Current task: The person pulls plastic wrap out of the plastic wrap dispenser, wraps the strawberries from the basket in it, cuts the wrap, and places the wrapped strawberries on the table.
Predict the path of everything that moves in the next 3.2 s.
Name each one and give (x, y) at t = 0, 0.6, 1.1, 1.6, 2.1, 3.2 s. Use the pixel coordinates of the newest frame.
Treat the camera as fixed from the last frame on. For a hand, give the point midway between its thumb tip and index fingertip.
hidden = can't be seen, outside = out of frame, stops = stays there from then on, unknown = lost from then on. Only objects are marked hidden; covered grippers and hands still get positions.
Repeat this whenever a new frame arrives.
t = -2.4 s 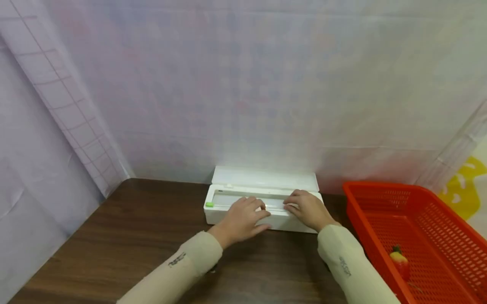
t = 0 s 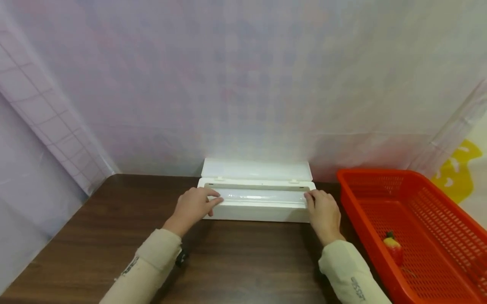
clear plastic wrap sheet: (259, 199) (260, 199) (259, 197) (260, 198) (260, 200) (261, 209)
left hand: (221, 198) (218, 191) (216, 190) (214, 197) (211, 207) (210, 215)
right hand: (304, 194) (306, 194) (311, 195) (312, 196) (313, 199) (315, 212)

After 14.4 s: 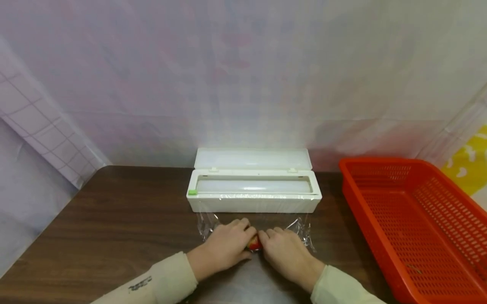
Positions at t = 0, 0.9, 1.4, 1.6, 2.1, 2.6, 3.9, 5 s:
red and yellow strawberry: (255, 242) (256, 238) (256, 234) (254, 233) (254, 234) (253, 228) (257, 223) (253, 208)
clear plastic wrap sheet: (255, 224) (254, 220) (254, 218) (253, 218) (254, 221) (253, 219) (256, 213) (256, 208)
left hand: (251, 247) (255, 239) (255, 234) (255, 231) (252, 225) (248, 219) (252, 222) (254, 207)
right hand: (263, 240) (261, 234) (261, 229) (257, 229) (253, 233) (252, 228) (252, 220) (255, 208)

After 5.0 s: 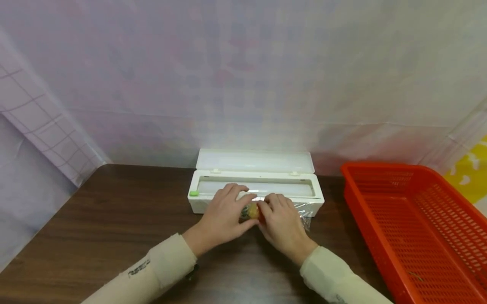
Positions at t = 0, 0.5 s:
red and yellow strawberry: (255, 211) (256, 200)
left hand: (255, 210) (250, 201)
right hand: (256, 211) (256, 200)

